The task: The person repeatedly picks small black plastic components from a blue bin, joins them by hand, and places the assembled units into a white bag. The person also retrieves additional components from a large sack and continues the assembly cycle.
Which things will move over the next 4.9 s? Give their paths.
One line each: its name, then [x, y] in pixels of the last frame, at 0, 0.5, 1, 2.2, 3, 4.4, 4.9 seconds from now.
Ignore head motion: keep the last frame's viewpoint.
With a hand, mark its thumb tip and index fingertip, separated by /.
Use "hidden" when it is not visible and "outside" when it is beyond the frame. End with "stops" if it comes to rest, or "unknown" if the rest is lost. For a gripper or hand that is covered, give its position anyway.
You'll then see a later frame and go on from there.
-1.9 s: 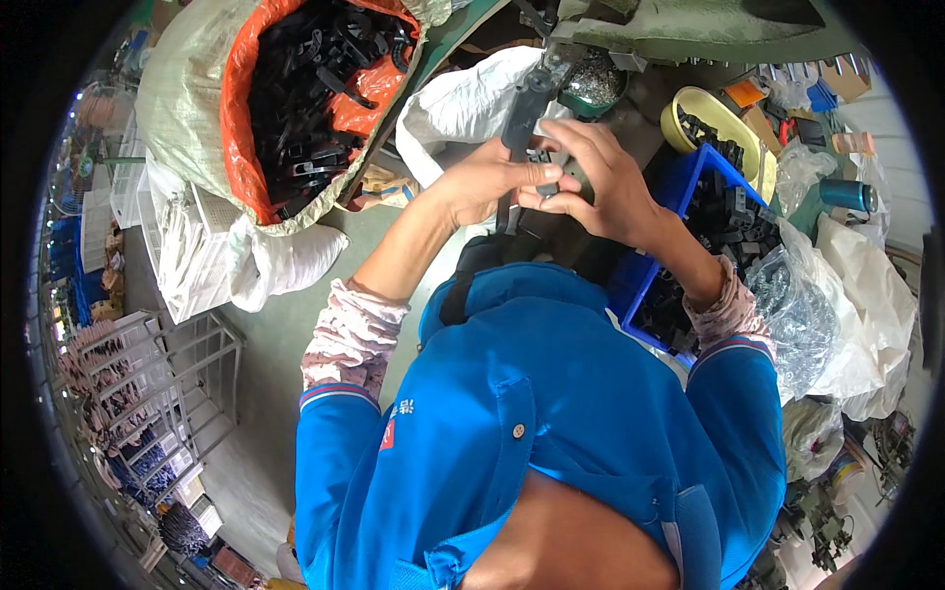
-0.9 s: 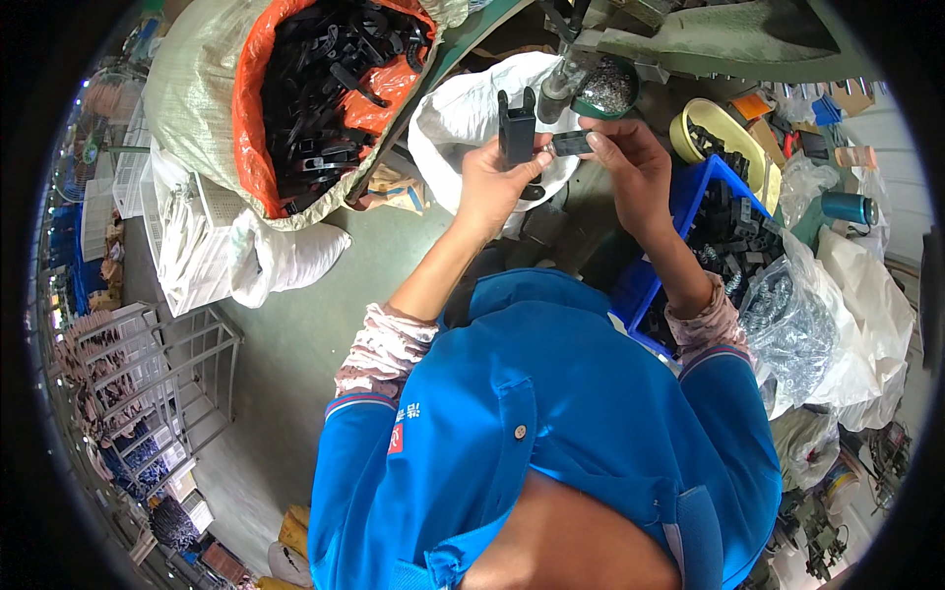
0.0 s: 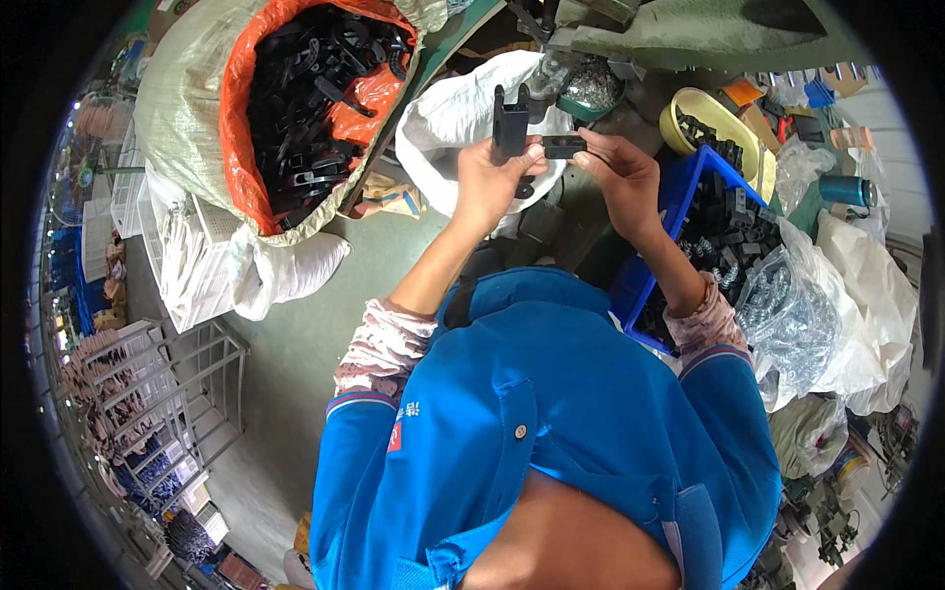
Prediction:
long black plastic handle: [511, 134] [540, 161] [556, 182] [532, 170] [508, 129] [528, 80] [530, 76]
small black plastic block: [563, 146] [602, 118] [587, 149] [553, 149] [540, 120] hidden hidden
small black plastic lever: hidden hidden hidden hidden [579, 122] [583, 103] [568, 87]
left hand: [538, 151]/[537, 142] [536, 164]/[542, 148] [556, 189]/[563, 167] [538, 181]/[516, 187] [510, 150]/[494, 142] [516, 95]/[512, 79] [517, 90]/[509, 76]
right hand: [581, 157]/[580, 135] [632, 113]/[620, 100] [608, 141]/[602, 132] [690, 131]/[688, 118] [574, 134]/[572, 110] [574, 113]/[579, 88] [613, 114]/[618, 103]

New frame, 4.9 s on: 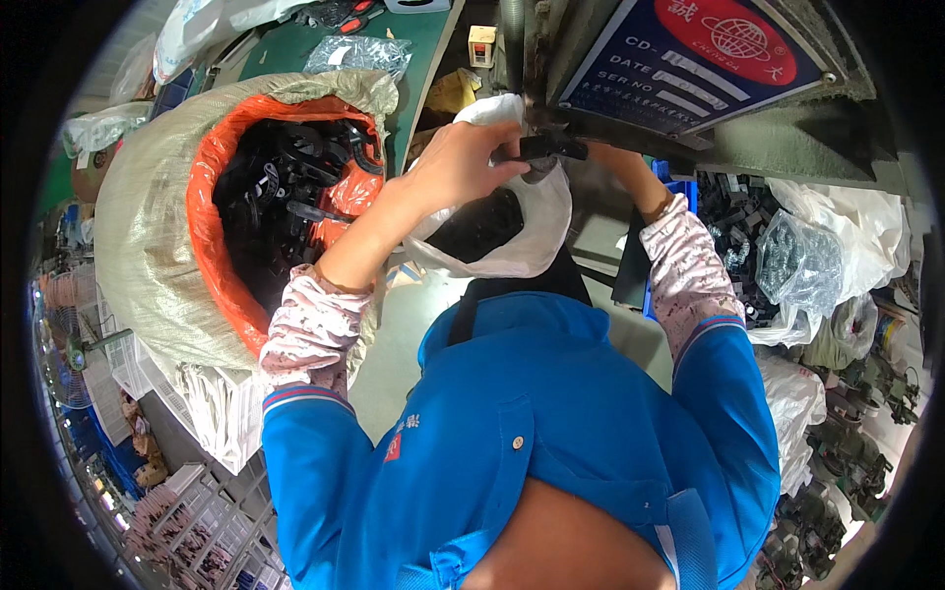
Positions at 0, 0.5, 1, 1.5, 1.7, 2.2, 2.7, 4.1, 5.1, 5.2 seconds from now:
long black plastic handle: hidden hidden hidden [293, 224] [374, 199] [585, 244] [682, 259] [676, 250] [550, 266] [543, 261]
small black plastic block: hidden hidden hidden hidden hidden hidden [737, 299] [724, 264] [585, 230] [586, 231]
small metal spring: hidden hidden hidden hidden hidden hidden hidden [709, 259] [568, 238] [567, 237]
left hand: [526, 168]/[509, 154] [528, 181]/[518, 156] [284, 195]/[280, 185] [284, 250]/[285, 247] [381, 247]/[371, 226] [611, 254]/[598, 255] [703, 279]/[701, 263] [694, 270]/[697, 249] [572, 254]/[571, 246] [569, 251]/[564, 246]
right hand: [583, 129]/[583, 115] [600, 130]/[598, 112] [574, 145]/[571, 137] [553, 153]/[550, 141] [553, 198]/[548, 177] [680, 273]/[686, 252] [733, 299]/[738, 290] [717, 265]/[717, 250] [609, 225]/[589, 223] [606, 231]/[588, 222]

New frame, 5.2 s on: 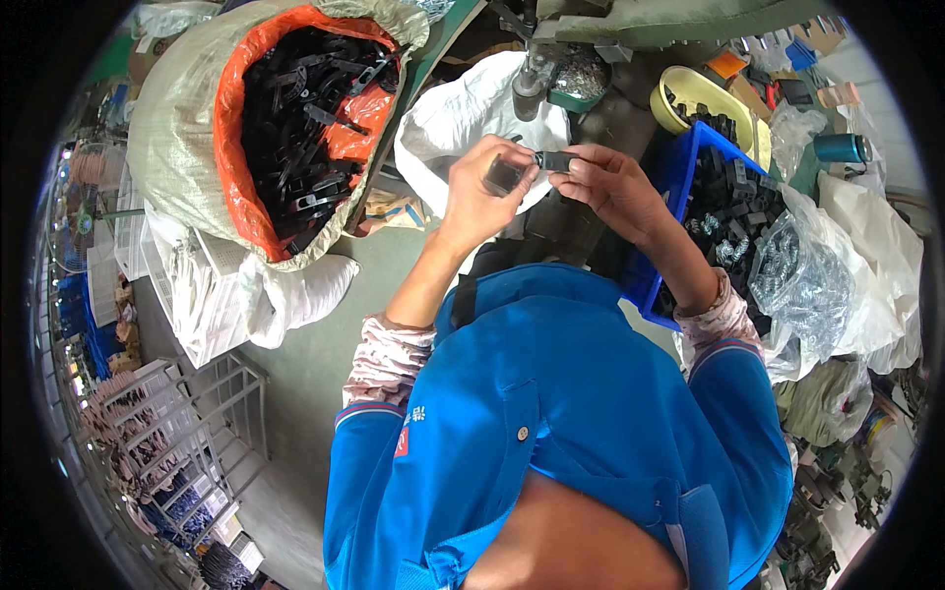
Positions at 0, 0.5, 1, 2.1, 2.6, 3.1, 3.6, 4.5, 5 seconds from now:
long black plastic handle: [503, 176] [510, 153] [561, 193] [558, 175] [531, 167] [543, 159] [527, 132] [513, 84] [519, 77]
small black plastic block: [557, 161] [580, 151] [600, 152] [580, 165] [548, 148] [558, 146] [550, 125] hidden hidden
small metal spring: [534, 159] [557, 149] [584, 169] hidden hidden hidden hidden hidden hidden
small black plastic lever: hidden hidden hidden hidden hidden [678, 85] [585, 116] [553, 84] [572, 93]
left hand: [533, 173]/[527, 165] [547, 156]/[539, 136] [562, 200]/[573, 172] [572, 173]/[557, 176] [538, 173]/[523, 181] [550, 162]/[534, 167] [528, 155]/[508, 151] [494, 99]/[493, 84] [509, 94]/[512, 75]
right hand: [576, 163]/[562, 154] [600, 157]/[586, 145] [618, 147]/[611, 140] [688, 95]/[681, 86] [668, 107]/[659, 99] [683, 83]/[679, 74] [587, 130]/[581, 105] [541, 97]/[545, 74] [554, 103]/[560, 79]

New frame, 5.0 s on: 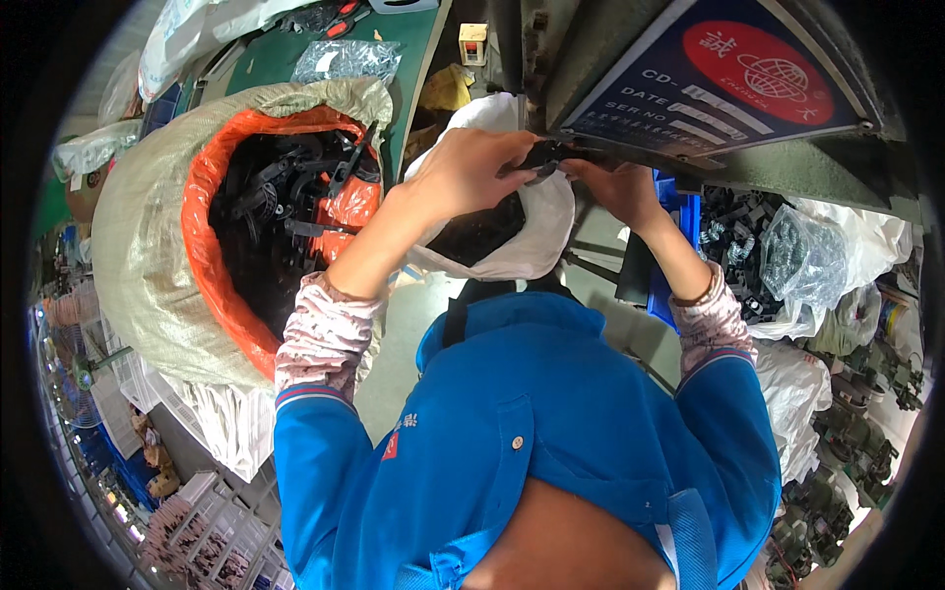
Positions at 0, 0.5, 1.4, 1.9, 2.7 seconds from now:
long black plastic handle: [532, 156] [524, 154] [473, 190] hidden hidden
small black plastic lever: [582, 155] [567, 150] [523, 183] hidden hidden
long black plastic handle: hidden hidden hidden [360, 170] [314, 231]
left hand: [527, 179]/[523, 155] [515, 177]/[509, 159] [447, 187]/[437, 158] [341, 175]/[339, 178] [313, 234]/[321, 227]
right hand: [566, 169]/[566, 141] [581, 146]/[574, 121] [578, 113]/[572, 101] [584, 144]/[581, 138] [706, 231]/[706, 220]

